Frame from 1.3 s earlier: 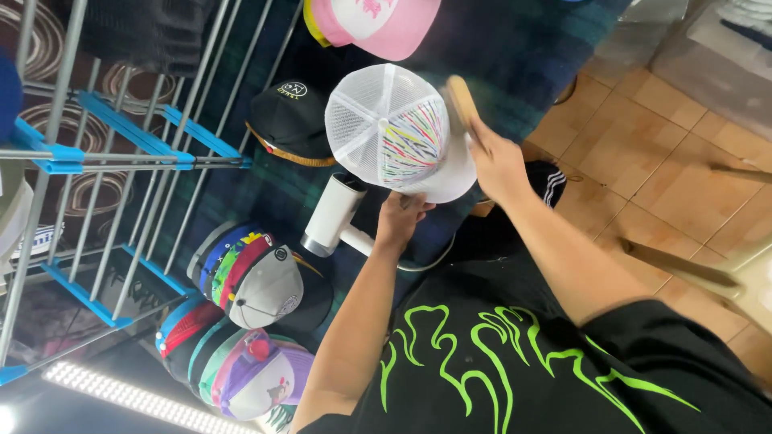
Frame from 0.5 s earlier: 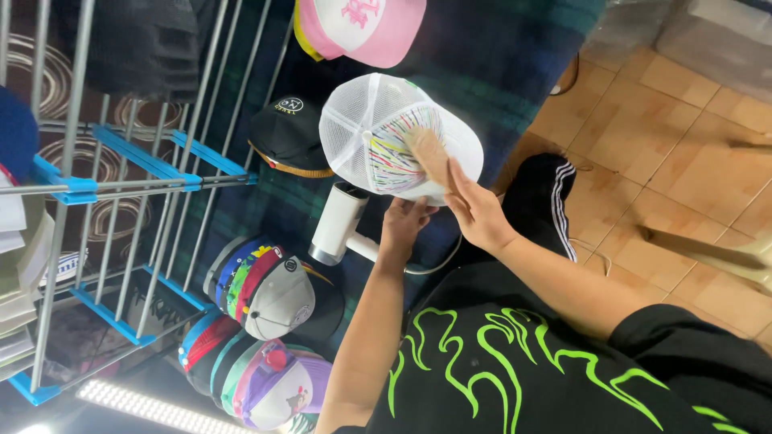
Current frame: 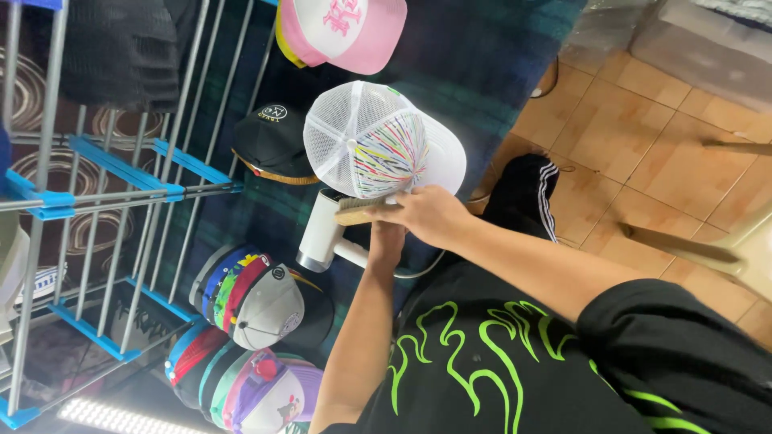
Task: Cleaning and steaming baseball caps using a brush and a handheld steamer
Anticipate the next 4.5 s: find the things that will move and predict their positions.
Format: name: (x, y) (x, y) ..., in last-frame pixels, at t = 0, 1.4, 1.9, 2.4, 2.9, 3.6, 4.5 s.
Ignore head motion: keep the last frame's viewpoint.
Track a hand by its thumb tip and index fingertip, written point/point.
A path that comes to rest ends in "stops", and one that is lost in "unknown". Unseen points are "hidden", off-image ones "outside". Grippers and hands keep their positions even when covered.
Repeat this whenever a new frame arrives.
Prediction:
white mesh cap with multicolored streaks: (384, 142) (381, 145) (384, 155) (388, 148) (401, 152) (393, 150) (383, 152)
wooden brush: (372, 212) (510, 199) (323, 125) (293, 32) (287, 188) (462, 66) (424, 78)
left hand: (410, 210)/(405, 207) (411, 206)/(409, 200) (416, 206)/(415, 205) (419, 204)/(418, 199) (416, 204)/(414, 196) (421, 205)/(420, 197) (427, 193)/(415, 193)
right hand: (397, 213)/(375, 214) (533, 227)/(536, 195) (392, 131)/(378, 138) (345, 15)/(342, 27) (310, 164)/(312, 167) (499, 69)/(481, 68) (458, 97)/(449, 80)

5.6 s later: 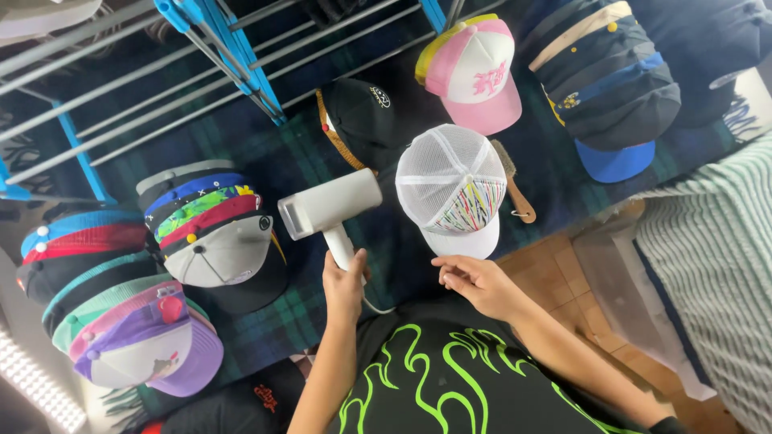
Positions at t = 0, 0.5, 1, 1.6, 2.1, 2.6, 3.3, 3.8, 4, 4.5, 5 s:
white handheld steamer: (330, 205) (520, 224) (530, 207) (513, 224) (530, 213) (538, 239) (532, 247) (538, 223) (545, 204) (538, 219) (436, 276)
left hand: (362, 251)/(354, 256) (473, 315)/(470, 271) (450, 234)/(423, 190) (434, 234)/(429, 189) (413, 230)/(429, 189) (458, 174)/(459, 149) (481, 162)/(472, 136) (478, 161)/(472, 133) (477, 161)/(471, 134) (477, 162)/(471, 136) (472, 161)/(462, 137)
right hand: (445, 277)/(434, 264) (464, 264)/(474, 237) (503, 230)/(506, 256) (500, 257)/(510, 273) (508, 240)/(515, 256) (505, 259)/(507, 273) (519, 269)/(512, 257) (521, 244)/(517, 238) (529, 229)/(521, 220) (518, 239)/(514, 233) (435, 306)/(466, 262)

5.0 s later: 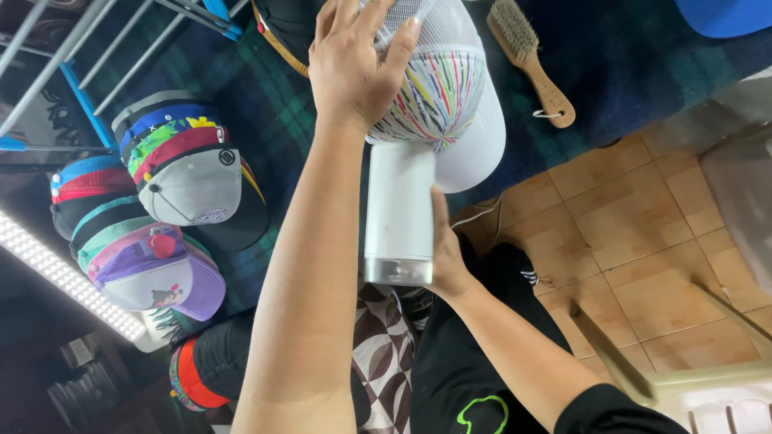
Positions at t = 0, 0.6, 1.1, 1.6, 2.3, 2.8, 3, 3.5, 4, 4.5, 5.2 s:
white handheld steamer: (401, 212) (431, 211) (522, 173) (523, 165) (531, 165) (567, 127) (556, 150) (567, 135) (564, 138) (406, 221) (486, 217)
left hand: (409, 30)/outside (412, 29)/outside (411, 26)/outside (418, 32)/outside (441, 47)/outside (440, 43)/outside (439, 44)/outside (442, 42)/outside (441, 41)/outside (441, 39)/outside (430, 39)/outside
right hand: (399, 251)/(442, 192) (456, 217)/(446, 183) (516, 190)/(524, 157) (497, 189)/(525, 145) (494, 197)/(496, 201) (529, 165)/(533, 170) (521, 184)/(523, 170) (541, 161)/(538, 152) (532, 172)/(532, 178) (418, 266)/(437, 194) (486, 262)/(513, 200)

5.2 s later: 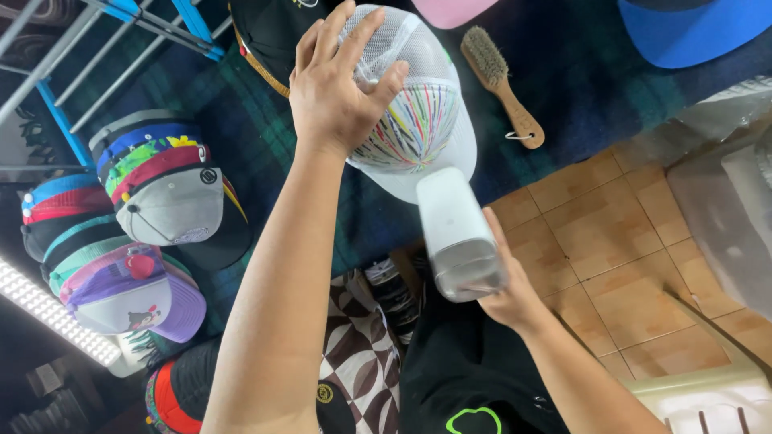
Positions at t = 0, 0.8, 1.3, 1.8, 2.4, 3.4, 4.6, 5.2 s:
white mesh cap with multicolored streaks: (416, 104) (392, 93) (351, 77) (356, 99) (396, 108) (386, 104) (386, 97) (395, 96)
white handheld steamer: (460, 234) (533, 85) outside outside outside outside (246, 181) (239, 66)
left hand: (399, 68)/(377, 16) (383, 53)/(372, 11) (329, 42)/(323, 8) (302, 137)/(304, 117) (380, 179)/(368, 174) (385, 186)/(373, 180) (403, 195)/(386, 180) (405, 198)/(389, 178)
right hand: (461, 278)/(484, 217) (583, 106)/(534, 113) outside/(522, 62) outside outside outside (234, 182)/(246, 144) (212, 47)/(250, 28)

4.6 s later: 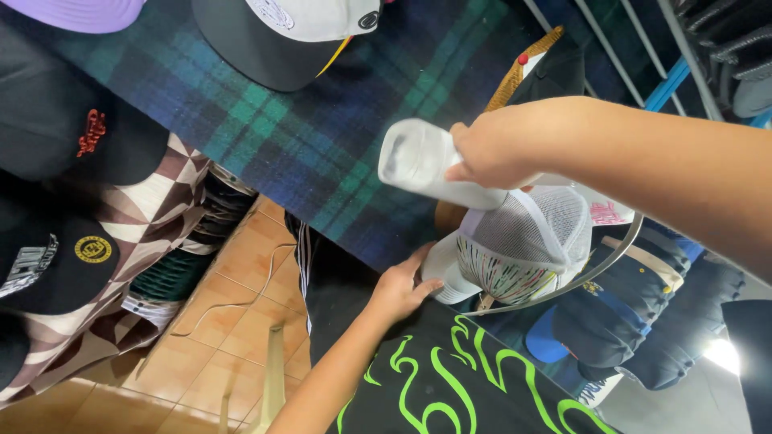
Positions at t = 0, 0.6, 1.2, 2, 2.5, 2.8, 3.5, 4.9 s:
white mesh cap with multicolored streaks: (516, 245) (518, 243) (519, 246) (522, 249) (518, 250) (519, 252) (527, 258) (518, 259)
white handheld steamer: (437, 164) (532, 115) (606, 176) (586, 243) (598, 220) (562, 268) (484, 328) (439, 240)
left hand: (442, 280)/(432, 244) (441, 283)/(436, 247) (440, 283)/(428, 247) (438, 276)/(434, 233) (434, 277)/(427, 233) (429, 273)/(430, 228) (433, 273)/(436, 219) (406, 354)/(407, 251)
right hand: (448, 171)/(471, 149) (561, 100)/(567, 124) (642, 178)/(620, 204) (603, 269)/(574, 265) (624, 248)/(591, 240) (572, 297)/(546, 288) (479, 360)/(464, 334) (434, 307)/(418, 279)

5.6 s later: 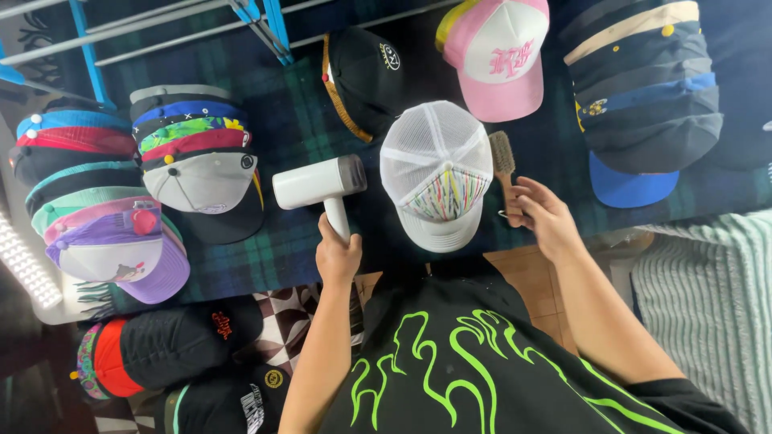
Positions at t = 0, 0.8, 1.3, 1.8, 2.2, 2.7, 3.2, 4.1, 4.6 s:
white mesh cap with multicolored streaks: (437, 175) (441, 172) (449, 167) (447, 206) (459, 228) (469, 238) (516, 198) (539, 204) (556, 87)
left hand: (352, 239)/(327, 215) (388, 189)/(375, 175) (400, 205)/(368, 169) (383, 237)/(375, 210) (368, 257)/(364, 243) (411, 295)/(444, 215) (432, 256)/(439, 199) (514, 267)/(544, 224) (511, 87)/(476, 73)
right hand: (518, 199)/(517, 180) (493, 182)/(493, 128) (503, 176)/(501, 115) (523, 178)/(516, 179) (575, 170)/(550, 181) (531, 166)/(488, 155) (561, 214)/(551, 183) (576, 182)/(565, 171) (598, 128)/(589, 107)

